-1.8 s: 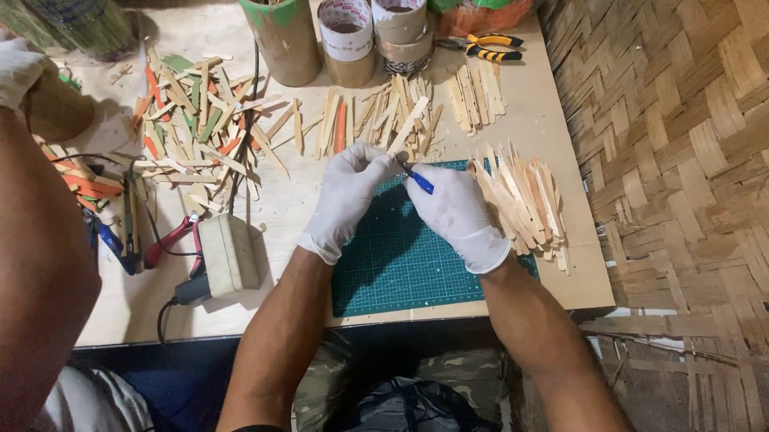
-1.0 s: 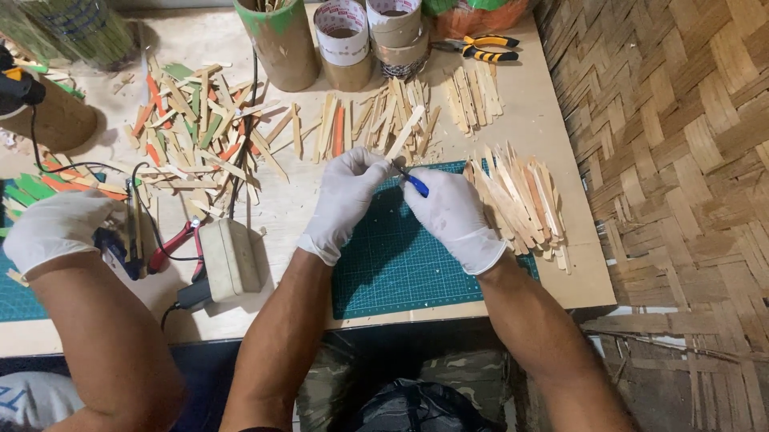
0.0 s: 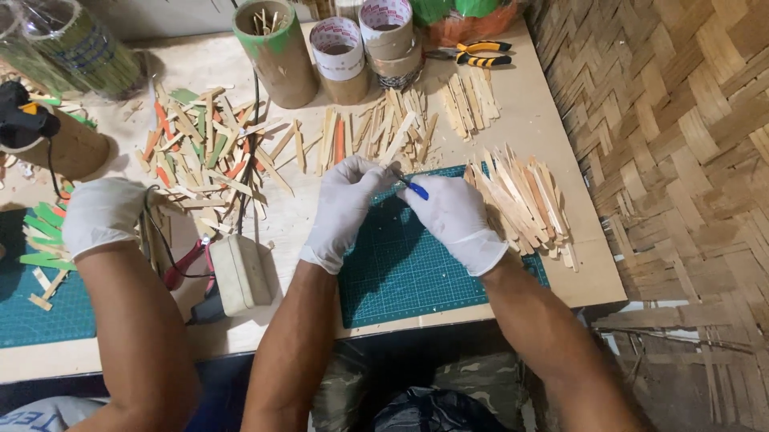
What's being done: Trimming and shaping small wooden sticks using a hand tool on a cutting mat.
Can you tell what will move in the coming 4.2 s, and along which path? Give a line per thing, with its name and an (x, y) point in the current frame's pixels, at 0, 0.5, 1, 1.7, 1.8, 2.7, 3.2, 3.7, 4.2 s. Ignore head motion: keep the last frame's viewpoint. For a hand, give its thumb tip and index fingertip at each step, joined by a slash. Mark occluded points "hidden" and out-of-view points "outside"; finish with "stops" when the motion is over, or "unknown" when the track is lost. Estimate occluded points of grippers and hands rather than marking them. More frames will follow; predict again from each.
blue-handled flush cutters: (412, 187) (415, 187) (415, 187) (421, 186) (420, 187) (469, 142) (472, 144) (480, 149) (444, 159)
pointed wooden craft stick: (398, 139) (402, 157) (401, 162) (413, 163) (414, 164) (414, 159) (418, 170) (408, 153) (392, 159)
left hand: (388, 175)/(390, 175) (386, 186)/(386, 186) (390, 192)/(391, 192) (398, 195)/(397, 195) (399, 196)/(397, 196) (395, 189)/(399, 191) (397, 191)/(397, 190) (398, 170)/(397, 144) (385, 149)/(386, 153)
right hand: (403, 186)/(411, 195) (411, 191)/(415, 184) (412, 192)/(419, 183) (418, 191)/(430, 183) (418, 191)/(431, 183) (440, 140)/(443, 147) (439, 155)/(444, 154) (441, 142)/(444, 142) (410, 163)/(417, 160)

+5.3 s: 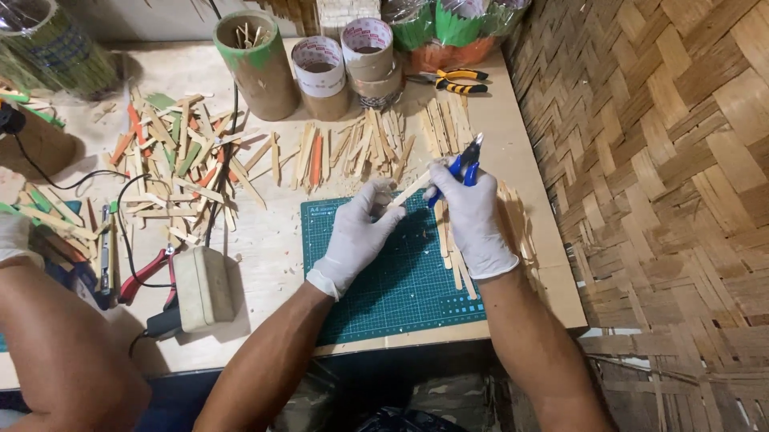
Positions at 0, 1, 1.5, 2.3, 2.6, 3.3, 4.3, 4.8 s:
blue-handled flush cutters: (465, 162) (470, 167) (471, 168) (467, 169) (465, 167) (463, 169) (417, 198) (403, 208)
pointed wooden craft stick: (412, 188) (413, 183) (414, 185) (414, 191) (412, 189) (411, 191) (389, 164) (390, 167)
left hand: (403, 215)/(393, 190) (394, 202)/(392, 189) (398, 208)/(395, 195) (404, 209)/(400, 191) (390, 202)/(400, 198) (394, 204)/(397, 213) (373, 187)/(380, 193) (373, 187)/(383, 194)
right hand: (430, 164)/(437, 168) (436, 163)/(441, 166) (438, 164)/(445, 168) (432, 169)/(439, 168) (430, 171)/(435, 167) (428, 173)/(432, 168) (393, 197)/(402, 209) (385, 202)/(395, 210)

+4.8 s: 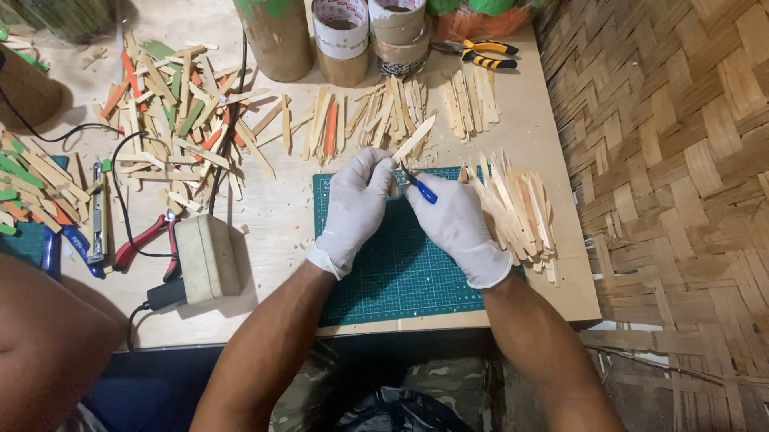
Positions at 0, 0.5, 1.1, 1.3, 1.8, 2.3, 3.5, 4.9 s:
pointed wooden craft stick: (412, 140) (414, 142) (414, 146) (414, 145) (413, 146) (411, 145) (418, 165) (415, 169)
left hand: (392, 161)/(402, 170) (393, 162)/(402, 171) (392, 162)/(402, 170) (392, 161)/(401, 170) (393, 163)/(402, 173) (389, 163)/(399, 173) (394, 175)/(400, 180) (395, 177)/(397, 184)
right hand: (402, 179)/(410, 188) (406, 178)/(412, 195) (400, 181)/(417, 208) (401, 182)/(414, 206) (406, 179)/(420, 200) (405, 181)/(422, 205) (415, 198)/(417, 187) (414, 194)/(420, 192)

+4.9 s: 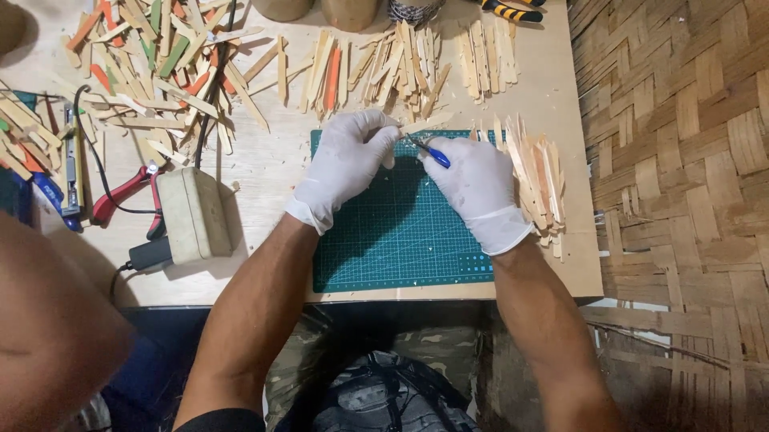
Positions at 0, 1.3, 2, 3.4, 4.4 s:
blue-handled flush cutters: (433, 152) (467, 106) (479, 92) (474, 98) (476, 103)
pointed wooden craft stick: (424, 124) (424, 89) (430, 112) (409, 91) (410, 81)
pointed wooden craft stick: hidden hidden hidden (416, 135) (421, 118)
left hand: (401, 131)/(402, 139) (393, 110)/(399, 120) (416, 140)/(405, 138) (406, 126)/(402, 131) (416, 128)/(398, 114)
right hand: (419, 153)/(426, 151) (425, 116)/(439, 129) (431, 100)/(447, 93) (433, 112)/(449, 103) (459, 99)/(448, 103)

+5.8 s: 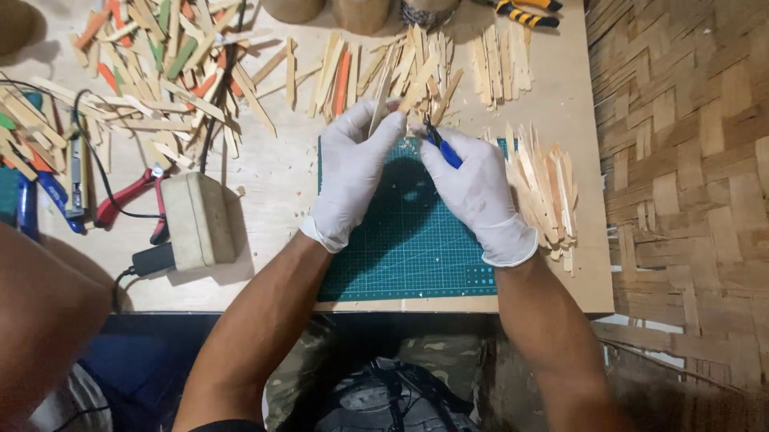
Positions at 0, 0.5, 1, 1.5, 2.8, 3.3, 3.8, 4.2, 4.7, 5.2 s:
blue-handled flush cutters: (442, 145) (433, 148) (432, 150) (433, 149) (436, 138) (497, 115) (537, 112) (527, 116) (520, 118) (539, 115)
pointed wooden craft stick: (418, 85) (427, 96) (426, 99) (428, 97) (444, 93) (456, 93) (461, 109) (449, 93) (444, 90) (467, 101)
pointed wooden craft stick: (380, 100) (391, 112) (391, 116) (392, 115) (400, 107) (401, 98) (394, 92) (394, 121) (395, 109) (372, 100)
left hand: (404, 116)/(405, 115) (403, 124)/(410, 115) (404, 128)/(409, 115) (404, 128)/(408, 112) (420, 124)/(419, 121) (423, 123)/(421, 121) (391, 96)/(417, 101) (381, 98)/(401, 92) (402, 121)/(400, 79) (357, 86)/(371, 69)
right hand: (413, 136)/(418, 148) (420, 145)/(418, 146) (421, 152)/(419, 139) (424, 152)/(422, 140) (424, 134)/(438, 157) (458, 109)/(463, 118) (495, 101)/(506, 102) (486, 104)/(498, 104) (483, 106)/(492, 105) (497, 110)/(510, 105)

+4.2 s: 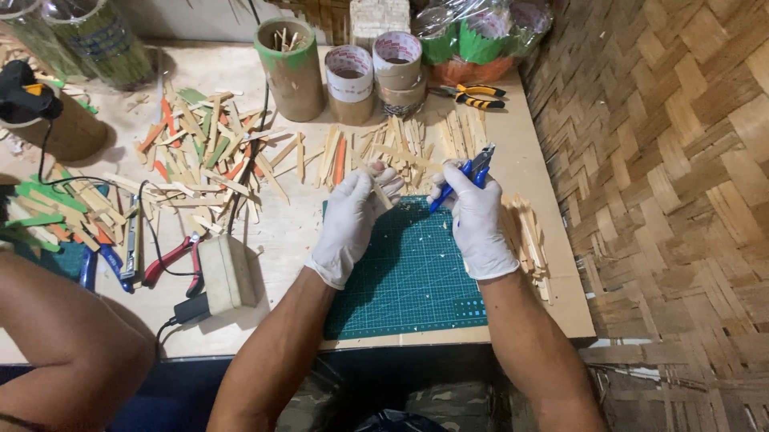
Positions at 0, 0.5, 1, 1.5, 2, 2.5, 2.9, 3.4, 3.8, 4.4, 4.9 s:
blue-handled flush cutters: (472, 173) (468, 175) (481, 171) (449, 182) (436, 192) (454, 179) (455, 176) (470, 175) (460, 177) (414, 203) (412, 205)
pointed wooden craft stick: (410, 161) (407, 160) (423, 165) (390, 202) (394, 227) stops
pointed wooden craft stick: (375, 186) (375, 177) (357, 172) (345, 162) (350, 166) (410, 189) (409, 188) (413, 189) (395, 186) (379, 177) (384, 178)
left hand: (363, 170)/(379, 165) (380, 184)/(377, 156) (345, 163)/(355, 151) (350, 160)/(347, 159) (358, 166)/(351, 161) (409, 199)/(408, 185) (413, 202)/(404, 196) (400, 193)/(398, 188) (396, 188)/(397, 181) (377, 176)/(377, 182) (383, 177)/(381, 183)
right hand: (441, 167)/(450, 167) (439, 169)/(447, 168) (450, 171)/(459, 167) (425, 192)/(430, 189) (409, 204)/(417, 204) (422, 181)/(428, 190) (425, 177)/(434, 183) (437, 180)/(444, 176) (426, 177)/(433, 176) (403, 197)/(405, 208) (402, 196)/(402, 205)

